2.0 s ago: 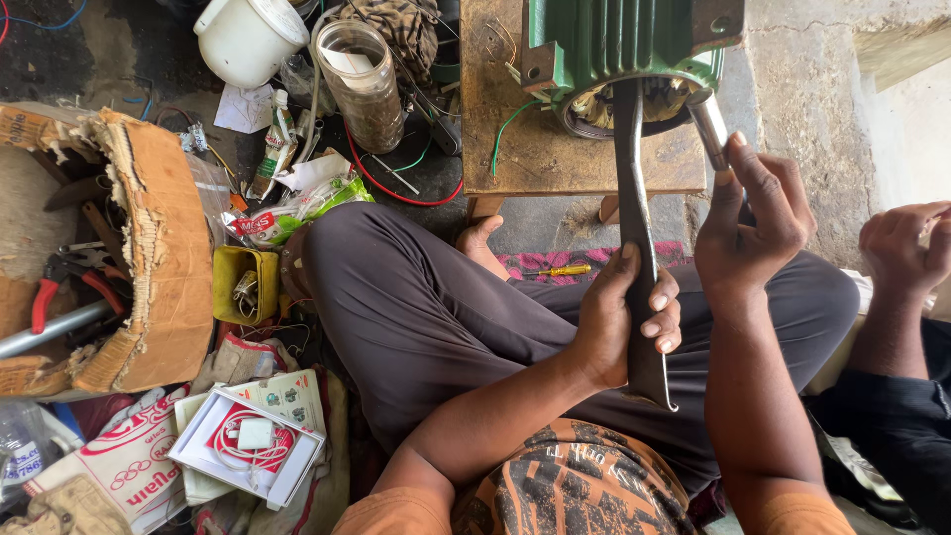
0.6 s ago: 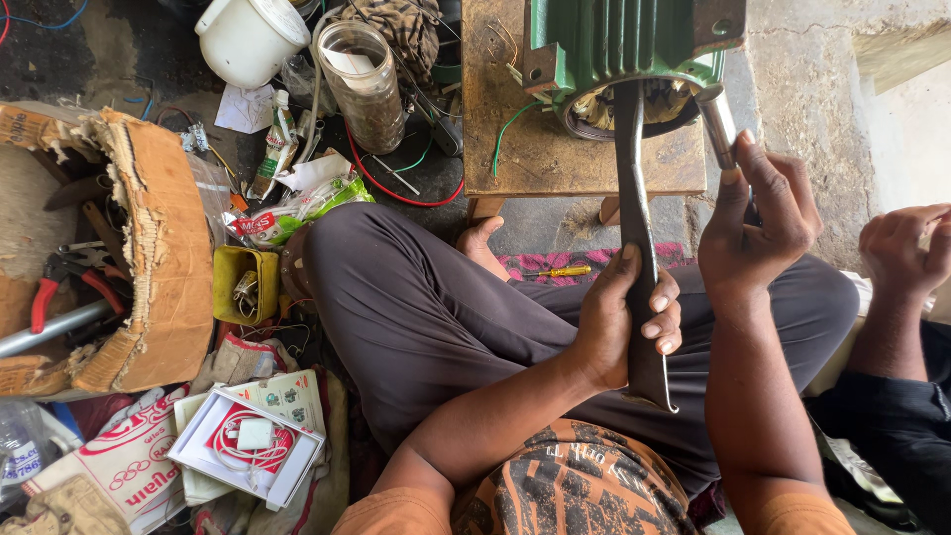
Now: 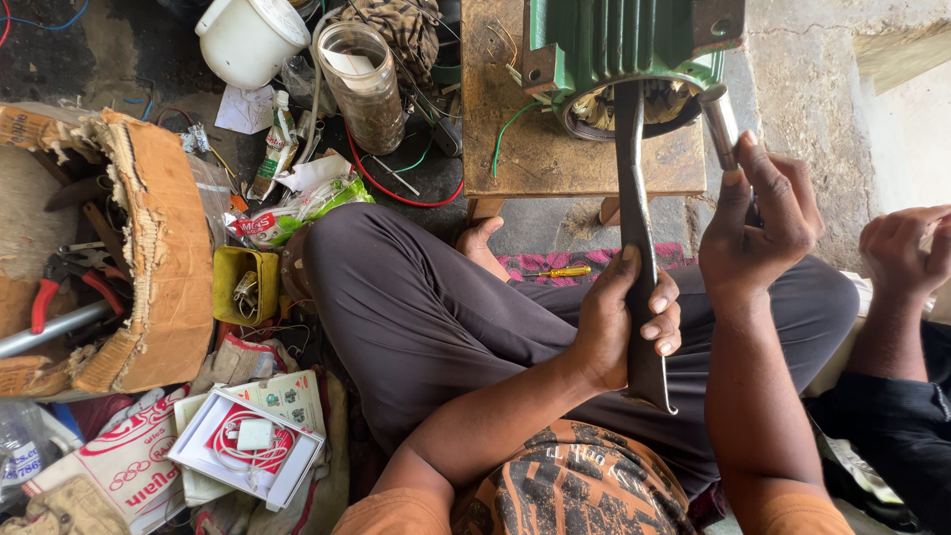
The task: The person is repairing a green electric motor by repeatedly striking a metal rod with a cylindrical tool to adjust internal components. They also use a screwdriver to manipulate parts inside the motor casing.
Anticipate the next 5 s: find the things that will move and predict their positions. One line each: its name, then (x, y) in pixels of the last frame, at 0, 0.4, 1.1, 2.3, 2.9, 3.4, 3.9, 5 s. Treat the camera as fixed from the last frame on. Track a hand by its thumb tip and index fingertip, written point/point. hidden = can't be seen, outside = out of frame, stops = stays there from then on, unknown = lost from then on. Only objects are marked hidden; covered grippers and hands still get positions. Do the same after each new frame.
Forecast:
shiny steel cylindrical rod: (733, 159) (714, 166) (717, 160) (722, 167) (721, 170) (732, 173) (680, 177) (685, 184)
right hand: (737, 168)/(745, 143) (718, 168)/(718, 149) (729, 156)/(716, 148) (731, 179)/(732, 151) (732, 179)/(734, 152) (738, 175)/(744, 157) (685, 179)/(679, 158) (687, 187)/(684, 167)

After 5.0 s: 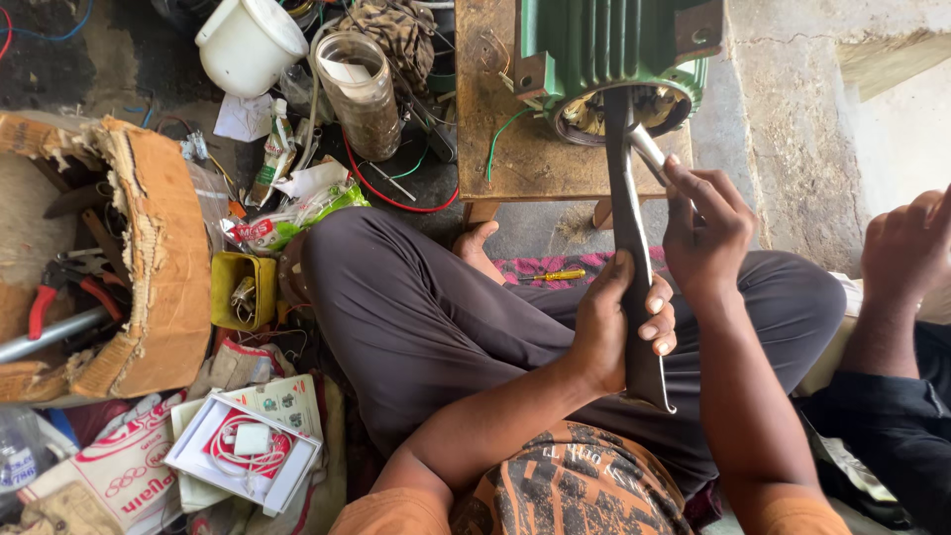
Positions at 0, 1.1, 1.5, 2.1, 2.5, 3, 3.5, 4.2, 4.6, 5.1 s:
flat dark metal bar: (629, 233) (621, 231) (620, 242) (632, 242) (635, 240) (642, 239) (635, 235) (600, 250) stops
shiny steel cylindrical rod: (672, 181) (676, 176) (689, 200) (716, 204) (689, 186) (684, 186) (682, 188) (650, 193) (644, 179) (637, 167)
left hand: (617, 251)/(646, 277) (605, 242)/(625, 288) (603, 265)/(628, 291) (615, 259)/(646, 282) (624, 253)/(652, 278) (639, 246)/(661, 263) (630, 245)/(650, 263) (592, 258)/(614, 264) stops
right hand: (675, 185)/(670, 166) (686, 172)/(680, 157) (694, 206)/(697, 186) (720, 208)/(727, 179) (697, 192)/(695, 167) (687, 191)/(686, 164) (689, 197)/(686, 165) (663, 218)/(644, 178) (669, 213)/(648, 170) (655, 196)/(638, 155)

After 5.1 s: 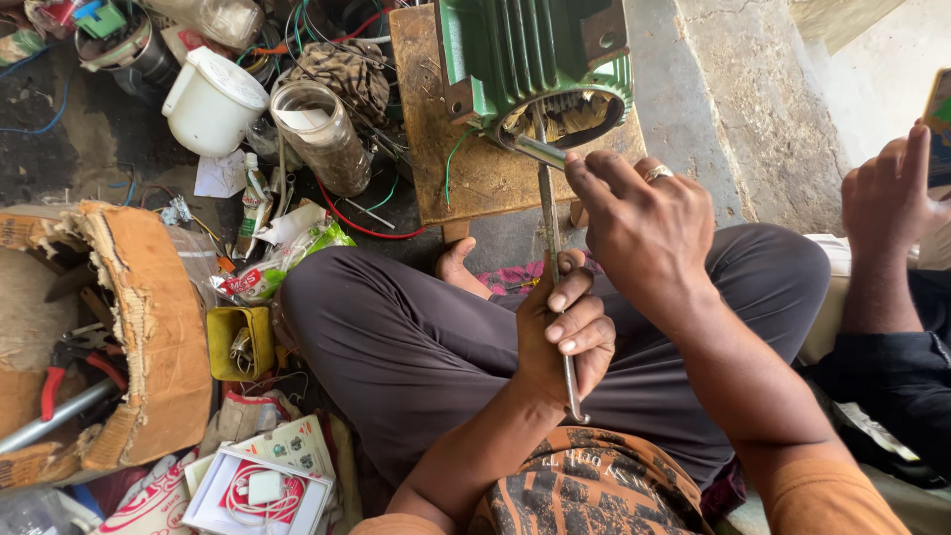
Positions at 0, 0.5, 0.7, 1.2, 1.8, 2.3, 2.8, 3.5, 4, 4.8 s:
flat dark metal bar: (554, 253) (556, 255) (560, 257) (593, 242) (598, 247) (590, 243) (586, 243) stops
shiny steel cylindrical rod: (574, 166) (575, 159) (579, 168) (656, 221) (673, 234) (670, 221) (624, 185) (616, 186) (616, 186) (637, 158)
left hand: (551, 256)/(564, 264) (555, 261)/(569, 268) (556, 261)/(571, 271) (586, 261)/(617, 281) (589, 267)/(624, 287) (580, 263)/(614, 280) (578, 259)/(613, 280) (576, 256)/(611, 271) (577, 257)/(612, 273) (576, 251)/(604, 270)
right hand: (597, 191)/(570, 155) (593, 185)/(574, 148) (602, 193)/(574, 158) (662, 221)/(666, 205) (673, 239)/(682, 216) (676, 228)/(680, 209) (631, 192)/(625, 161) (621, 194)/(616, 167) (622, 192)/(617, 165) (652, 162)/(636, 141)

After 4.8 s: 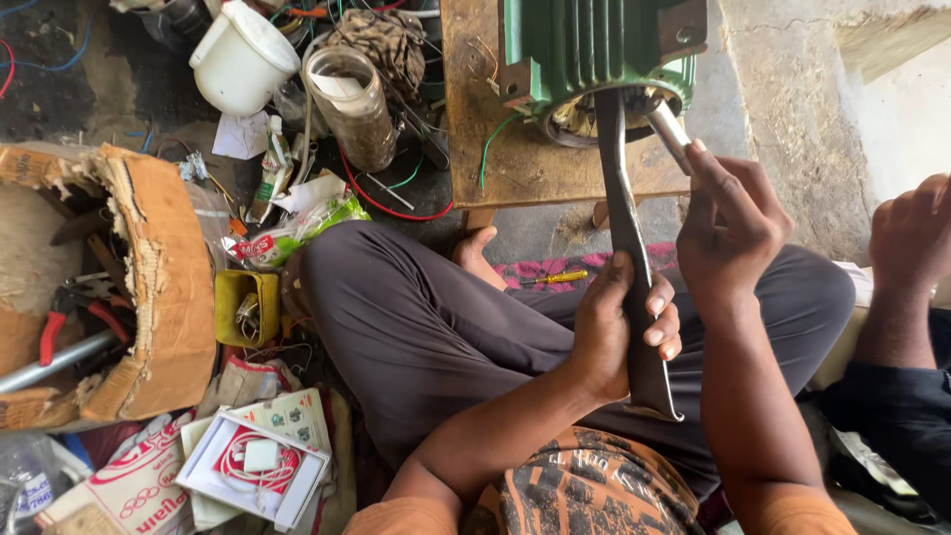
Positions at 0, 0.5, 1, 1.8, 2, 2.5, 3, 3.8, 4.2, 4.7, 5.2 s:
flat dark metal bar: (624, 239) (630, 242) (625, 242) (625, 242) (624, 242) (624, 242) (626, 246) (626, 246) (626, 251) (635, 247) (667, 303)
shiny steel cylindrical rod: (694, 165) (693, 172) (695, 170) (698, 170) (700, 169) (700, 169) (678, 167) (696, 169) (667, 180) (666, 185) (671, 276)
left hand: (615, 253)/(642, 277) (623, 265)/(649, 287) (617, 262)/(649, 287) (617, 262)/(651, 288) (616, 261)/(651, 287) (616, 262)/(650, 288) (616, 260)/(644, 279) (616, 262)/(650, 290) (621, 260)/(651, 286) (626, 258)/(651, 278) (677, 371)/(672, 345)
right hand: (707, 171)/(697, 147) (700, 179)/(697, 155) (701, 174)/(701, 158) (706, 179)/(703, 157) (708, 178)/(704, 157) (705, 175)/(704, 157) (685, 177)/(672, 155) (702, 167)/(704, 146) (677, 183)/(667, 165) (680, 203)/(668, 173) (648, 308)/(666, 260)

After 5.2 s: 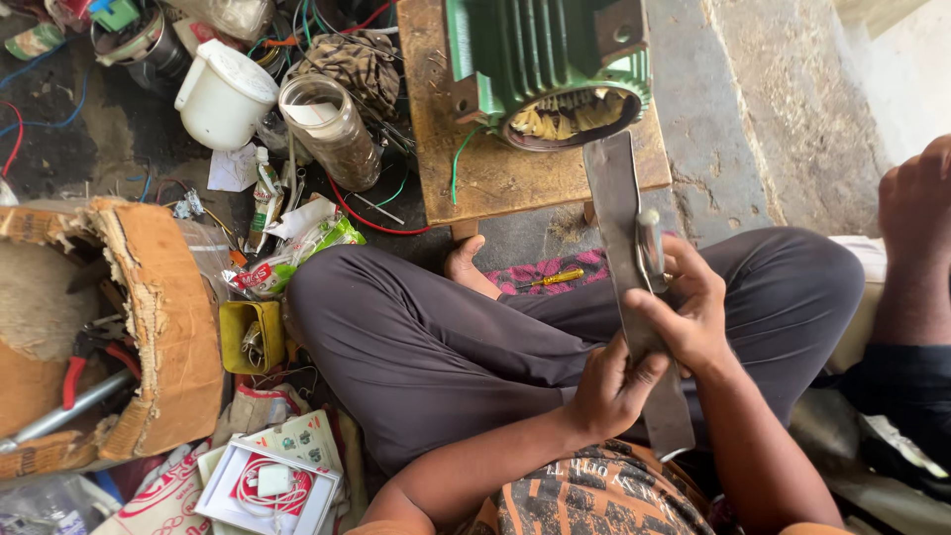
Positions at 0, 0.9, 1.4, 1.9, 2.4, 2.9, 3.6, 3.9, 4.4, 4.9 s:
flat dark metal bar: (636, 294) (555, 349) (542, 343) (541, 344) (539, 337) (539, 329) (551, 306) stops
shiny steel cylindrical rod: (654, 262) (538, 369) (531, 359) (532, 354) (534, 346) (538, 342) hidden hidden hidden hidden
small yellow screwdriver: (554, 278) (554, 278) (543, 259) (578, 120) hidden hidden hidden hidden hidden hidden
left hand: (663, 359)/(660, 332) (515, 310)/(541, 325) (507, 304)/(524, 324) (510, 301)/(526, 323) (513, 294)/(529, 316) (515, 297)/(532, 310) (533, 300)/(524, 271) (534, 124)/(532, 17) (559, 88)/(562, 26) (549, 94)/(553, 33)
right hand: (633, 297)/(648, 246) (578, 313)/(579, 303) (542, 264)/(538, 256) (578, 125)/(578, 102) (551, 127)/(550, 112) (559, 129)/(557, 92) (564, 137)/(556, 90) (563, 143)/(565, 89) (565, 134)/(566, 84) (562, 124)/(564, 88)

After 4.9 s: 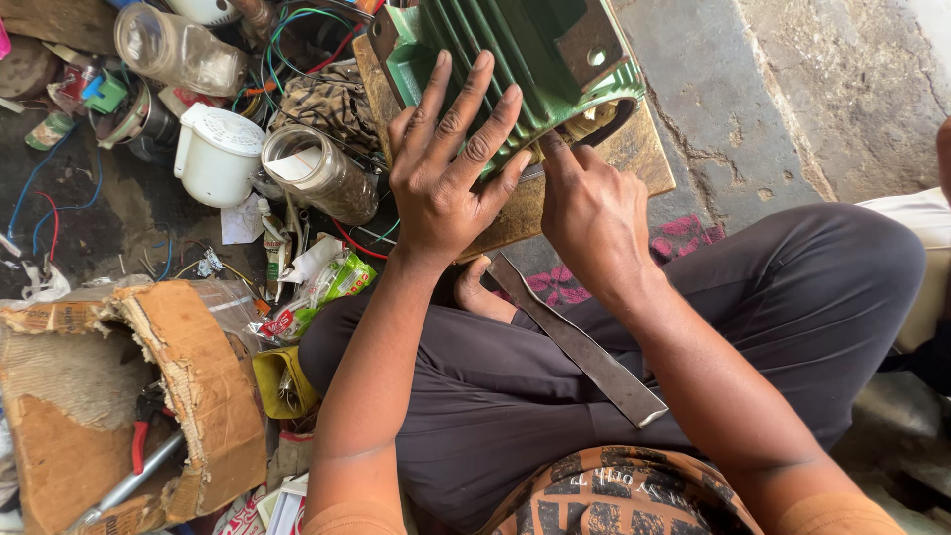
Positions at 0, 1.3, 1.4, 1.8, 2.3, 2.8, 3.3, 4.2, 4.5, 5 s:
right hand: (550, 171)/(547, 131) (558, 177)/(554, 145) (558, 180)/(558, 148) (577, 165)/(571, 126) (570, 164)/(565, 139) (575, 157)/(570, 131) (555, 181)/(559, 148) (567, 161)/(566, 129) stops

